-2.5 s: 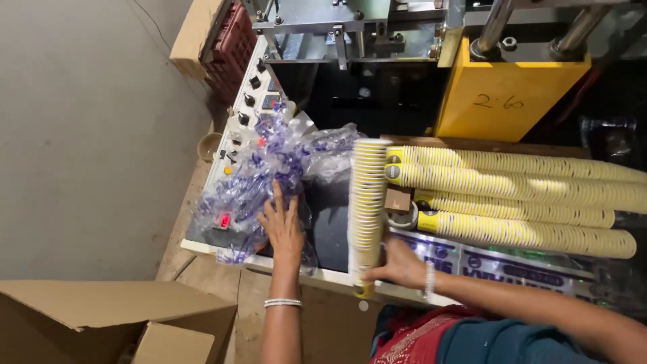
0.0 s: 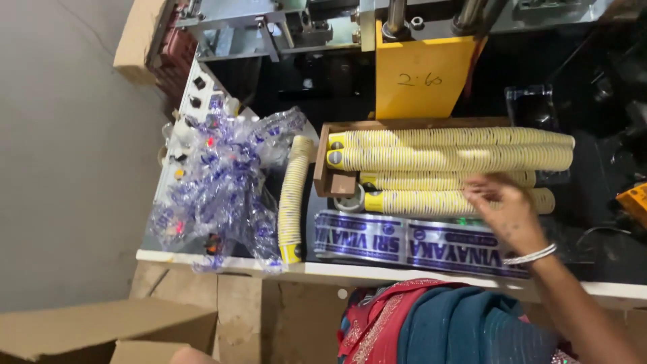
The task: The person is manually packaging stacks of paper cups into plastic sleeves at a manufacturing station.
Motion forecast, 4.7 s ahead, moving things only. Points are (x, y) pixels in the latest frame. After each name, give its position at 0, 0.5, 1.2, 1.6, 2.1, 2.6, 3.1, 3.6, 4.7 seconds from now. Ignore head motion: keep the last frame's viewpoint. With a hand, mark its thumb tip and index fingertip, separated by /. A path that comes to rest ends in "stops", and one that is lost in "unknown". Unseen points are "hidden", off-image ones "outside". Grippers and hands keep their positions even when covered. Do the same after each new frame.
long stack of yellow paper cups: (450, 158) (466, 163) (422, 160) (429, 156) (451, 162) (470, 181) stops
long stack of yellow paper cups: (450, 136) (450, 136) (450, 136) (450, 136) (450, 136) (457, 144) (446, 143) (411, 138) (411, 138)
short stack of yellow paper cups: hidden hidden hidden hidden hidden hidden hidden (605, 119) (292, 185)
small stack of yellow paper cups: hidden hidden (587, 158) (561, 188) (582, 190) stops
right hand: (470, 198)/(469, 184) (582, 169)/(616, 151) (580, 174)/(600, 146) (586, 195)/(597, 167) (520, 171)/(533, 151) (581, 159)/(607, 145) (512, 159)/(540, 125) (554, 165)/(577, 124) (521, 153)/(528, 141)

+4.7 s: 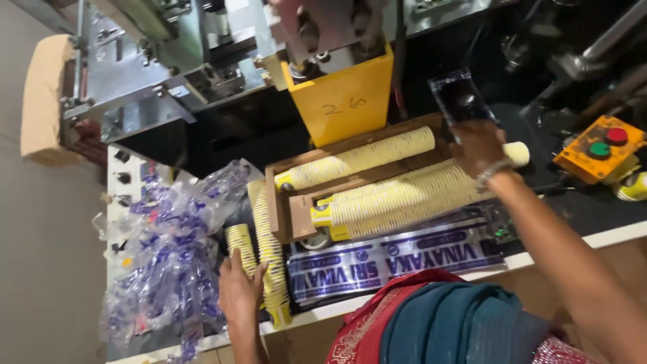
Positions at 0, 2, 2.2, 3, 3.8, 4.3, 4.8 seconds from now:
clear plastic sleeve with purple print: hidden hidden hidden (303, 136) (352, 201) (394, 203) (411, 211)
left hand: (270, 261)/(237, 246) (207, 267)/(204, 250) (175, 238)/(152, 232) (212, 243)/(180, 226) (242, 191)/(245, 193) (291, 210)/(288, 215) (308, 204)/(312, 204)

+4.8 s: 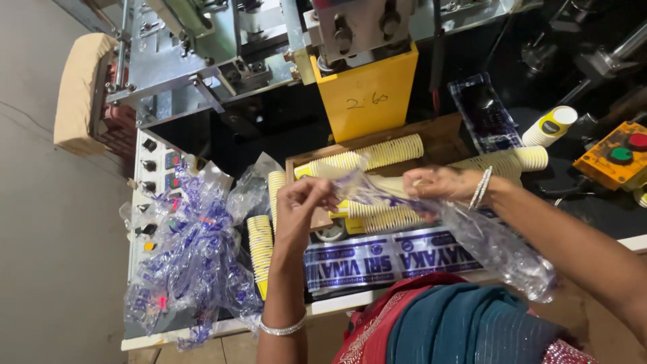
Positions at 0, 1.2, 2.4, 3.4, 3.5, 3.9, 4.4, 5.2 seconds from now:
long stack of yellow paper cups: (362, 159) (383, 154) (397, 248) (447, 233) (445, 222) (440, 186) (371, 223) (345, 228)
clear plastic sleeve with purple print: (440, 207) (430, 221) (418, 157) (403, 185) (396, 187) (322, 206) (287, 227) (313, 256)
left hand: (338, 193)/(342, 194) (340, 172)/(332, 176) (280, 170)/(280, 173) (470, 209)/(463, 214) (471, 211)/(463, 215) (468, 229)/(454, 226) (346, 198)/(342, 197) (310, 198)/(306, 185)
right hand: (413, 192)/(415, 202) (434, 166)/(427, 130) (364, 209)/(341, 200) (490, 325)/(481, 248) (496, 274)/(479, 225) (494, 227)/(501, 202) (401, 234)/(401, 220) (369, 253)/(363, 223)

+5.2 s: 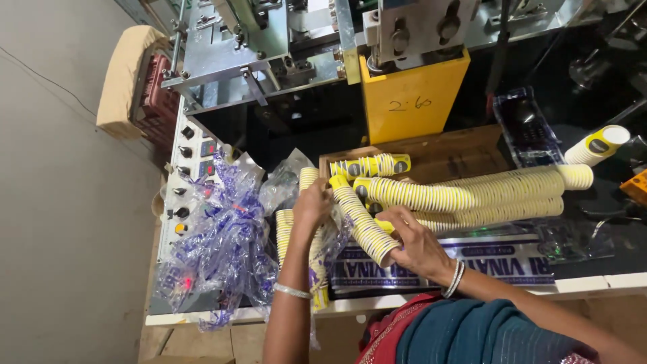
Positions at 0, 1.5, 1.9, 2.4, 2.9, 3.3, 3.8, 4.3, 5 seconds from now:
long stack of yellow paper cups: (362, 222) (354, 279) (346, 260) (343, 256) (345, 250) (462, 118) (436, 144) stops
clear plastic sleeve with purple print: (326, 248) (343, 352) (347, 325) (343, 309) (326, 310) (329, 298) (347, 317) (348, 313) (324, 323)
small stack of yellow paper cups: hidden (323, 317) (321, 301) (320, 298) (311, 294) (314, 287) (324, 283) (322, 284) (304, 284)
small stack of yellow paper cups: (386, 165) (386, 165) (386, 165) (386, 165) (386, 165) (386, 165) (386, 165) (355, 159) (382, 141)
left hand: (329, 191)/(326, 178) (336, 344)/(333, 330) (340, 318)/(336, 313) (338, 318)/(322, 309) (299, 308)/(308, 293) (319, 302)/(306, 289) (330, 298)/(316, 295) (334, 297)/(309, 299) (320, 301)/(299, 290)
right hand: (383, 249)/(381, 219) (364, 258)/(360, 250) (351, 231)/(349, 205) (358, 268)/(334, 230) (371, 255)/(360, 219) (446, 145)/(443, 125) (442, 131)/(430, 141) (368, 167)/(344, 145) (399, 160)/(391, 127)

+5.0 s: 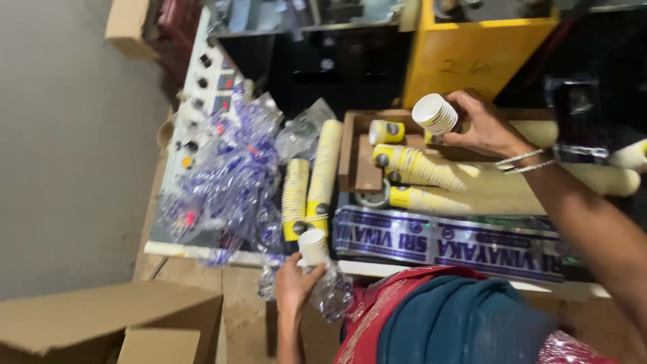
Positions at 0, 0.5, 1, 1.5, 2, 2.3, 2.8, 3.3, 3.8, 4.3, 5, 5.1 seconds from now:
long stack of yellow paper cups: (521, 132) (521, 132) (521, 132) (521, 132) (476, 143) (438, 139) (428, 128) (437, 132) (460, 104) (451, 207) (403, 242) (404, 251)
clear plastic sleeve with purple print: (329, 291) (331, 285) (337, 292) (316, 286) (329, 277) (332, 275) (326, 288) (383, 210) (402, 169) (367, 141) (325, 153) (345, 208)
small stack of yellow paper cups: (314, 249) (321, 243) (323, 248) (296, 236) (326, 238) stops
small stack of yellow paper cups: (436, 116) (602, 122) hidden hidden hidden hidden hidden hidden hidden hidden hidden hidden
tiny stack of yellow paper cups: (387, 132) (387, 132) (387, 132) (426, 119) (552, 147) hidden hidden hidden hidden hidden hidden hidden
left hand: (328, 269)/(308, 254) (332, 260)/(317, 250) (331, 265)/(315, 253) (304, 253)/(294, 247) (327, 253)/(315, 253) (325, 253)/(303, 236) (302, 261)/(298, 246) (375, 123)/(379, 127) (387, 98)/(388, 109) (358, 91)/(366, 89) (307, 145)/(312, 146) (337, 156)/(335, 159)
right hand: (445, 141)/(445, 102) (579, 130)/(621, 118) (454, 122)/(446, 109) (440, 133)/(436, 119) (557, 136)/(564, 142) (511, 144)/(521, 139) (524, 142)/(516, 131) (493, 145)/(492, 115) (511, 167)/(527, 123) (451, 149)/(423, 131) (376, 193)/(350, 201) (368, 204)/(340, 204)

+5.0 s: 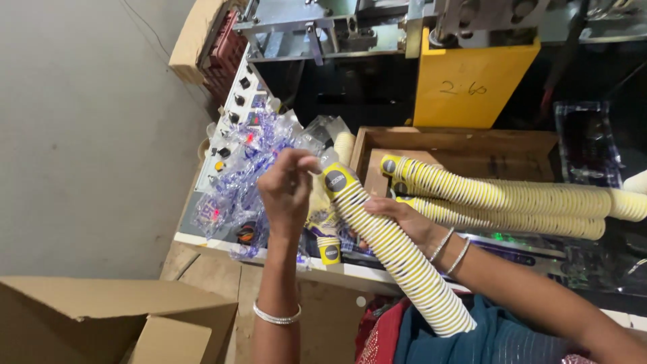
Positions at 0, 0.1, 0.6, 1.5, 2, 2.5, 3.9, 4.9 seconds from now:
long stack of yellow paper cups: (396, 251) (396, 258) (390, 253) (395, 248) (389, 253) (400, 242) (458, 154) (457, 155)
clear plastic sleeve with purple print: (329, 167) (343, 216) (323, 170) (329, 206) (337, 170) (358, 157) (326, 172) (326, 172)
left hand: (307, 155)/(311, 157) (328, 164)/(327, 167) (382, 221)/(379, 216) (333, 213)/(304, 206) (319, 172)/(315, 168) (349, 228)/(327, 206) (387, 146)/(380, 143) (453, 281)/(479, 267)
right hand: (369, 201)/(348, 209) (360, 210)/(337, 211) (360, 239)/(351, 228) (370, 212)/(362, 216) (355, 223)/(350, 220) (378, 206)/(373, 199) (502, 176)/(499, 138) (561, 285)/(582, 266)

